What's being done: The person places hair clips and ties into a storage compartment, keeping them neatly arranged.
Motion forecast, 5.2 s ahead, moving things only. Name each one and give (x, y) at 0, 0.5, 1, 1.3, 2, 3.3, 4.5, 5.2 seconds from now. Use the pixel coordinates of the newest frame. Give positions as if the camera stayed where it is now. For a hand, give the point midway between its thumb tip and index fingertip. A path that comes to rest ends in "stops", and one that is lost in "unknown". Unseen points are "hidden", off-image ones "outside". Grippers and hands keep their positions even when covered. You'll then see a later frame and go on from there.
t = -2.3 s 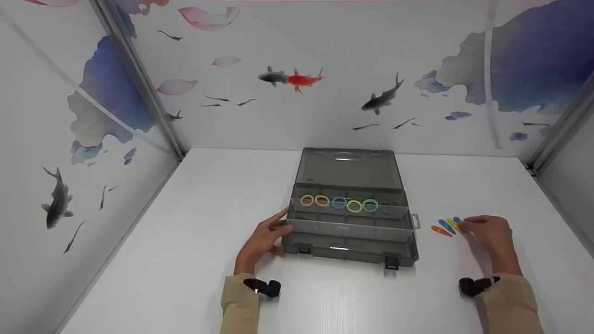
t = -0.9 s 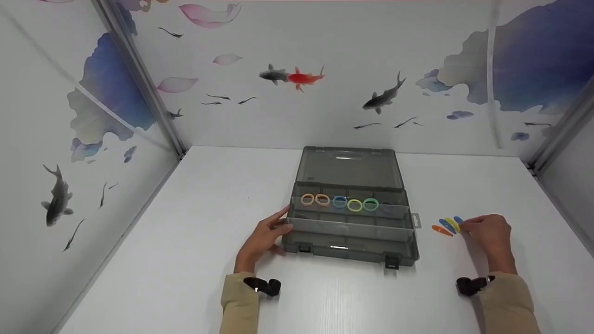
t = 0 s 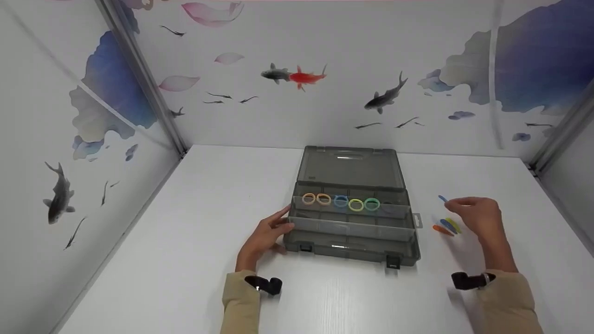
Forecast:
blue hair clip: (445, 199) (401, 193) (345, 198) (327, 198) (310, 206) hidden (320, 221) (320, 221)
right hand: (452, 204) (407, 197) (356, 203) (336, 202) (319, 207) (327, 217) (368, 198) (433, 202)

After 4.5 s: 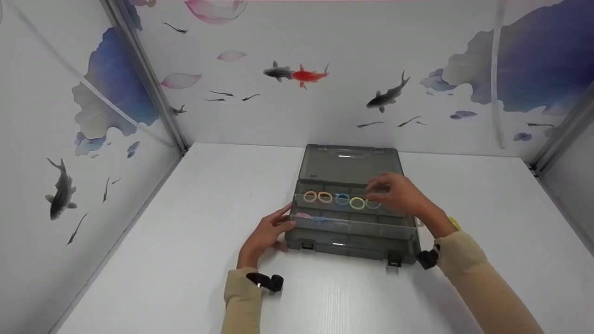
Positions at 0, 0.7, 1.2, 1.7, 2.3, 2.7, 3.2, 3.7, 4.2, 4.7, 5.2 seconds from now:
yellow hair clip: (455, 223) (455, 223) (455, 223) (454, 220) (456, 218) (456, 218) (454, 218) (453, 217) (451, 217) (441, 197) (417, 187)
right hand: (370, 196) (434, 200) (455, 215) (457, 220) (459, 220) (459, 221) (460, 223) (461, 222) (458, 219) (445, 201) (422, 191)

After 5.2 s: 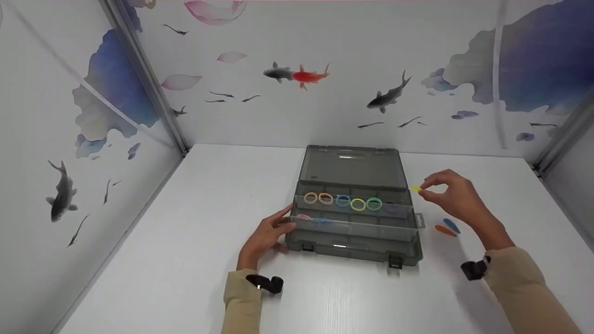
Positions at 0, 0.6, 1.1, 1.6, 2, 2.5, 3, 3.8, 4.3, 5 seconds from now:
yellow hair clip: (418, 188) (379, 191) (353, 203) (338, 211) (335, 207) (338, 216) (339, 220) stops
right hand: (423, 193) (386, 195) (360, 205) (344, 215) (342, 212) (345, 218) (346, 220) (364, 204) (406, 203) (444, 205)

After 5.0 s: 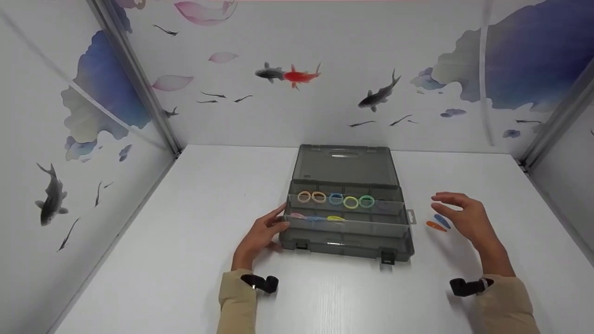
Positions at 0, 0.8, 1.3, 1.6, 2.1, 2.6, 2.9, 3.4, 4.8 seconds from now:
blue hair clip: (442, 221) (442, 221) (439, 218) (439, 218) (439, 219) (439, 220) (439, 221) (439, 220) (379, 193)
right hand: (434, 201) (448, 214) (444, 218) (442, 219) (443, 219) (444, 221) (444, 224) (445, 223) (385, 196)

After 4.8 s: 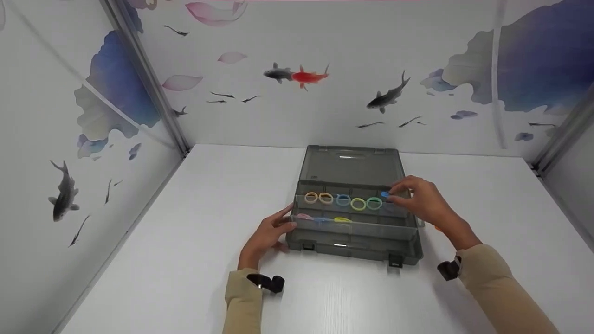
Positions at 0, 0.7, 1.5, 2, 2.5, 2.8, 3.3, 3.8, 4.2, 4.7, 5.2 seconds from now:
blue hair clip: (387, 196) (360, 204) (356, 207) (356, 217) (358, 223) stops
right hand: (393, 199) (366, 206) (363, 210) (362, 217) (361, 219) (361, 214) (383, 212) (428, 212) (449, 220) (449, 229) (446, 234)

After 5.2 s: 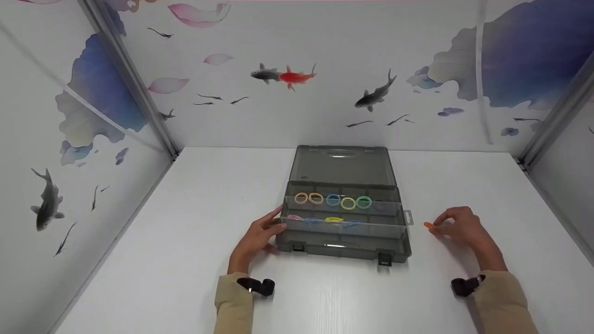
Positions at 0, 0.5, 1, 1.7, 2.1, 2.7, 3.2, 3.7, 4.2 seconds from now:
orange hair clip: (431, 226) (431, 227) (429, 222) (410, 214) (393, 216) (375, 215) (368, 217) stops
right hand: (436, 230) (436, 230) (434, 226) (417, 219) (400, 221) (382, 219) (374, 220) stops

